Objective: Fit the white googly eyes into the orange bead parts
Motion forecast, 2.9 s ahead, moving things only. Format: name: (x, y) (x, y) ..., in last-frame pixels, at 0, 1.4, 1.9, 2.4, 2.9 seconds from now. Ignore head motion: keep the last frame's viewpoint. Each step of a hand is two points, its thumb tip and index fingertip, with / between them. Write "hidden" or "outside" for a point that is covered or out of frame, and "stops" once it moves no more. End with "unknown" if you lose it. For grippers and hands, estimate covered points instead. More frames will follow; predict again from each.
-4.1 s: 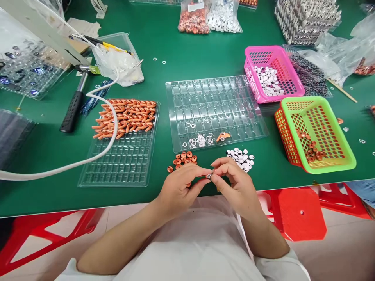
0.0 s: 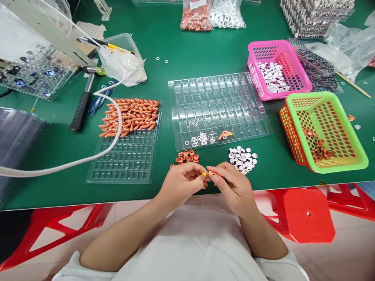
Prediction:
small orange bead part with yellow tip: (208, 175) (214, 179) (211, 186) (209, 190) (214, 175)
left hand: (209, 179)/(208, 177) (210, 183)/(213, 179) (210, 190)/(215, 184) (213, 195)/(218, 197) (210, 178)/(210, 174)
right hand: (214, 177)/(206, 169) (216, 181)/(212, 178) (213, 187)/(210, 187) (212, 193)/(209, 193) (218, 188)/(217, 166)

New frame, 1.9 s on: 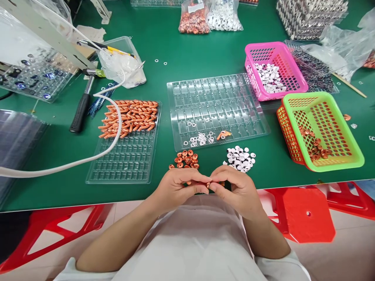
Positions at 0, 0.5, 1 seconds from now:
small orange bead part with yellow tip: (210, 185) (207, 189) (212, 174)
left hand: (208, 189)/(214, 183) (211, 194)/(216, 195) (209, 177)/(209, 173)
right hand: (211, 186)/(208, 186) (210, 192)/(207, 191) (216, 187)/(215, 165)

